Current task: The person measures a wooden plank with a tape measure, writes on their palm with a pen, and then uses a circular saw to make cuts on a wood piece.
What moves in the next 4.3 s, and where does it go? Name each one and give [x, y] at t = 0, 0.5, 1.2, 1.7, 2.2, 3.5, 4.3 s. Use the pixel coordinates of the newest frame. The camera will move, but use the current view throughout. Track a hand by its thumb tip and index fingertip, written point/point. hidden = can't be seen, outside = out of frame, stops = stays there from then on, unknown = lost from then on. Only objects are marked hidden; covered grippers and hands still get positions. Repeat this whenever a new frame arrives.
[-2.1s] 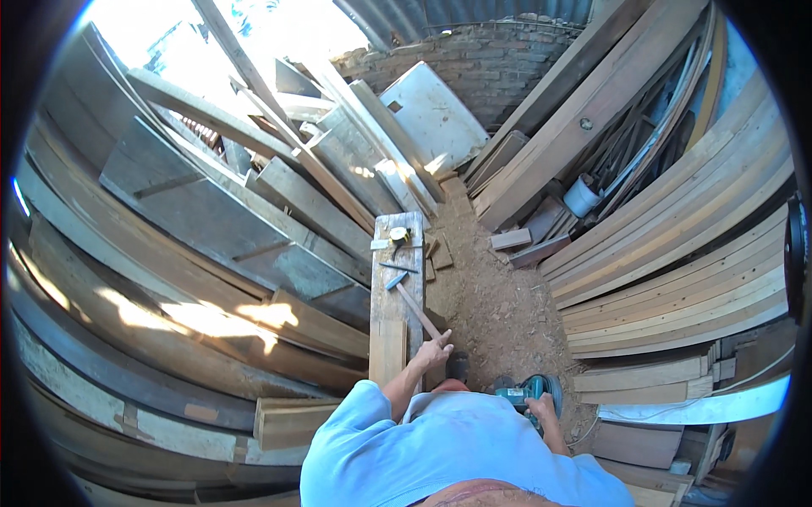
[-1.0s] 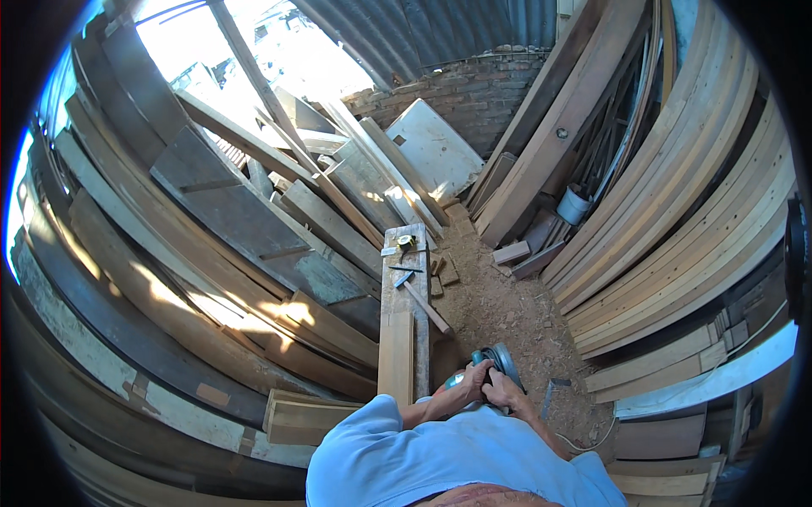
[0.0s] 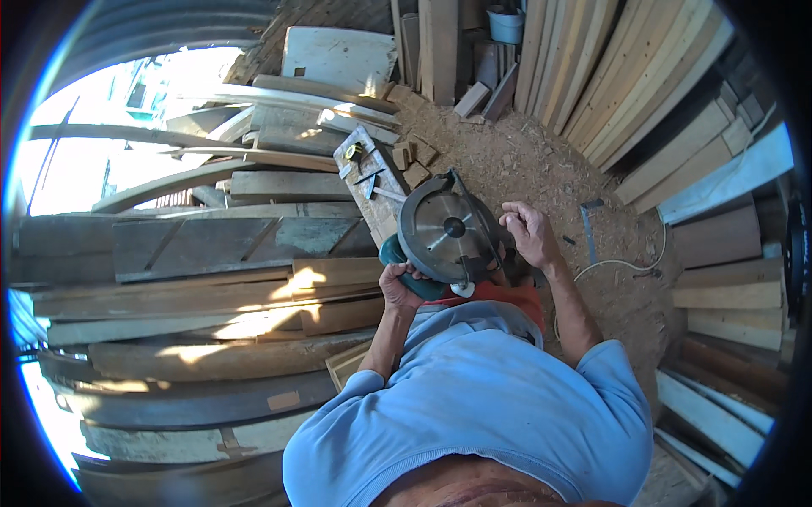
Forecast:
teal circular saw with power cord: [441, 238] [438, 229] [438, 232] [447, 250] [467, 256] stops
left hand: [401, 267]/[406, 268] [403, 249]/[407, 250] [433, 239]/[433, 237] [438, 239]/[437, 221] [485, 270]/[470, 232] [487, 272]/[476, 231] [452, 265]/[451, 251]
right hand: [511, 217]/[506, 208] [487, 261]/[492, 253] [418, 272]/[425, 249] [409, 223]/[422, 207] [453, 221]/[471, 203] [467, 224]/[469, 208] [471, 206]/[480, 191]

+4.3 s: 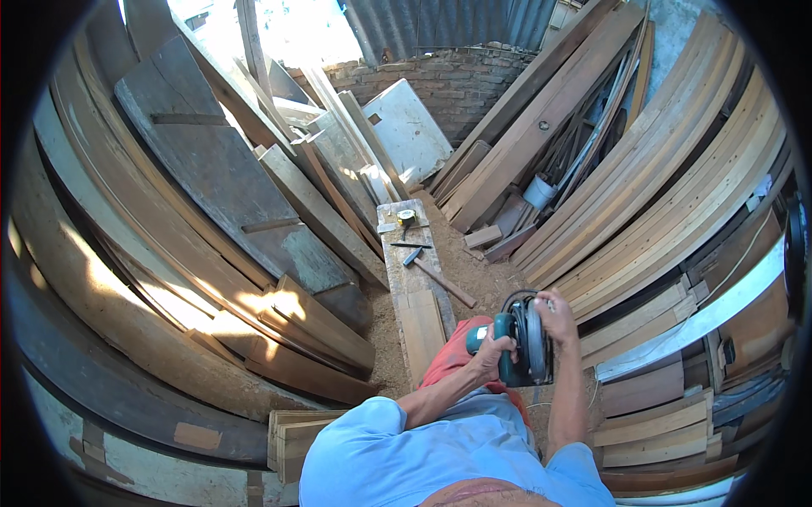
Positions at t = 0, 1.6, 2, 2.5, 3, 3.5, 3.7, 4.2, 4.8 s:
teal circular saw with power cord: [519, 340] [509, 320] [508, 321] [499, 313] [505, 312] [508, 314] [510, 315] [505, 312] [503, 310]
left hand: [513, 345]/[511, 334] [470, 319]/[470, 322] [473, 315]/[473, 319] [464, 310]/[467, 310] [469, 309]/[475, 305] [476, 306]/[475, 312] [480, 307]/[478, 311] [474, 307]/[472, 309] [470, 305]/[469, 306]
right hand: [541, 303]/[544, 296] [497, 367]/[499, 353] [492, 356]/[496, 342] [498, 372]/[502, 361] [499, 365]/[501, 349] [506, 359]/[508, 356] [501, 358]/[507, 352] [494, 354]/[505, 340] [491, 350]/[503, 340]

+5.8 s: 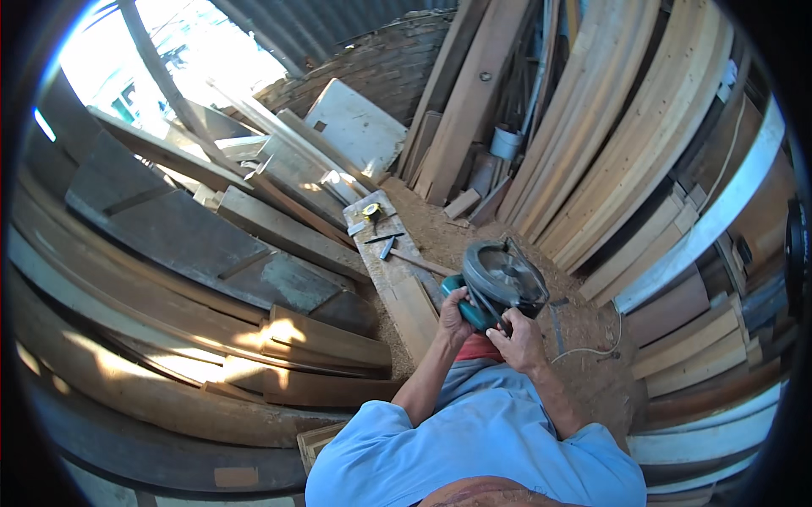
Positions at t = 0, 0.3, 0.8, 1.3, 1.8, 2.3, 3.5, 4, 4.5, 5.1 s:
teal circular saw with power cord: [497, 284] [499, 285] [506, 293] [507, 304] [497, 288] [487, 283] [493, 291] [500, 296] [498, 297] [506, 299]
left hand: [466, 289]/[466, 294] [475, 289]/[475, 295] [474, 297]/[474, 300] [474, 312]/[476, 305] [466, 297]/[466, 297] [450, 292]/[449, 297] [473, 301]/[471, 297] [472, 302]/[472, 300] [461, 303]/[462, 308] [466, 302]/[468, 308]
right hand: [494, 329]/[505, 326] [512, 318]/[490, 297] [560, 251]/[549, 232] [559, 274]/[558, 274] [631, 315]/[627, 311] [568, 351]/[571, 342] [515, 249]/[508, 229] [565, 279]/[559, 282] [557, 317]/[551, 310] [550, 314]/[550, 309]

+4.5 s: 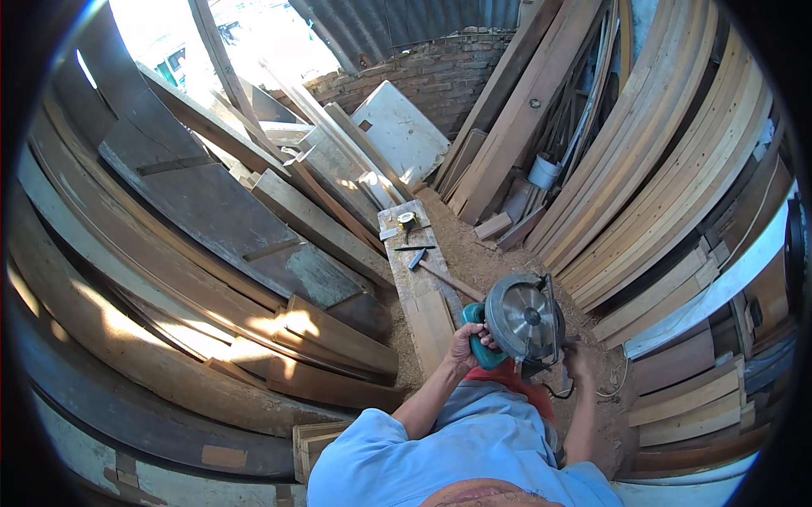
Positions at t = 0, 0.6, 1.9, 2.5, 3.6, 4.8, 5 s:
teal circular saw with power cord: [516, 324] [524, 328] [516, 323] [506, 320] [489, 301] [499, 306] [498, 302]
left hand: [479, 326]/[480, 330] [485, 325]/[486, 331] [477, 322]/[478, 327] [463, 321]/[464, 327] [454, 304]/[457, 304] stops
right hand: [567, 352]/[562, 345] [560, 349]/[562, 343] [512, 332]/[517, 316] [508, 321]/[511, 307] [507, 324]/[507, 314] [516, 330]/[512, 329] [509, 328]/[506, 325]

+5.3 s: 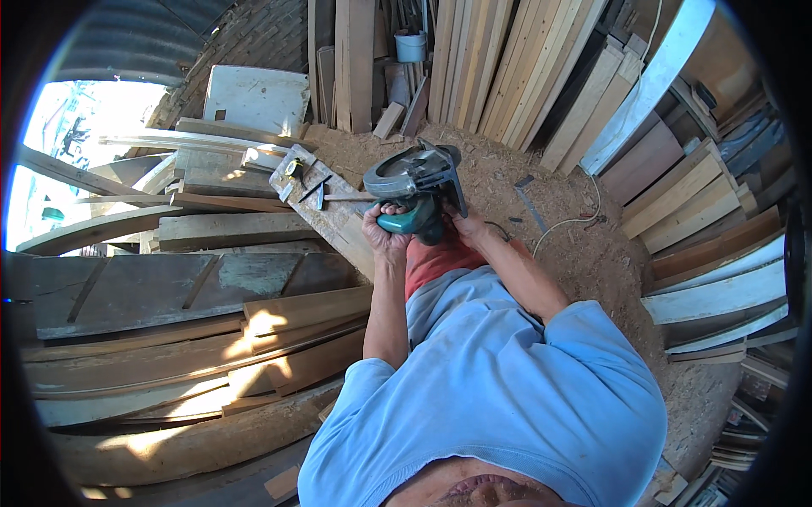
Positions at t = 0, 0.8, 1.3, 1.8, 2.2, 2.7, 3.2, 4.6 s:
teal circular saw with power cord: [414, 188] [418, 196] [421, 189] [406, 191] [401, 192] [397, 194] [391, 193] [398, 200]
left hand: [375, 207]/[377, 208] [377, 220]/[379, 221] [379, 212]/[382, 214] [371, 213]/[372, 212] [368, 217]/[370, 215] [366, 221]/[368, 219] [364, 218]/[366, 217] [371, 233]/[370, 233]
right hand: [441, 201]/[436, 199] [449, 212]/[446, 220] [448, 209]/[443, 211] [443, 230]/[442, 198] [445, 215]/[448, 203] [437, 195]/[429, 199] [425, 237]/[418, 229] [523, 215]/[523, 199]

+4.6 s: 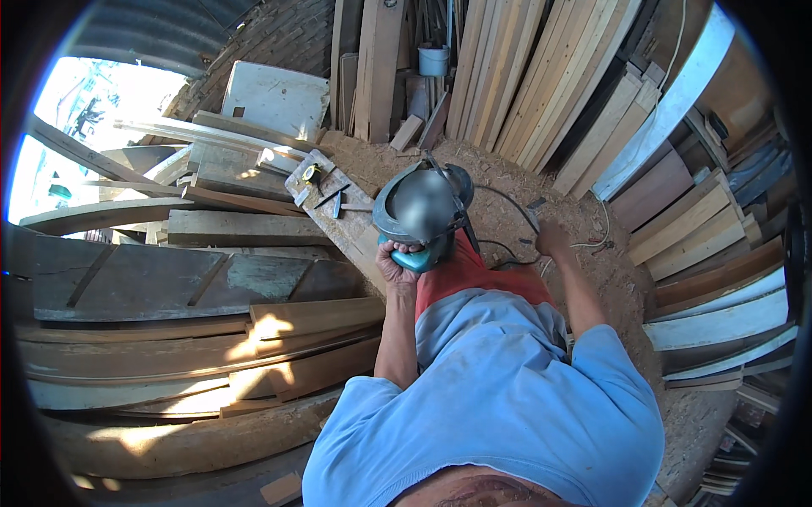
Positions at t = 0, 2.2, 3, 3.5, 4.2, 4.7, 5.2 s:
teal circular saw with power cord: [422, 213] [447, 207] [465, 212] [472, 214] [481, 224] [482, 228] [466, 216]
left hand: [391, 243]/[390, 243] [419, 227]/[421, 232] [432, 232]/[435, 236] [438, 233]/[439, 235] [447, 239]/[447, 233] [444, 244]/[446, 240] [429, 234]/[432, 238]
right hand: [540, 239]/[542, 223] [450, 144]/[446, 137] [500, 148]/[490, 141] [507, 157]/[496, 150] [513, 178]/[510, 182] [512, 170]/[500, 167] [553, 210]/[543, 208]

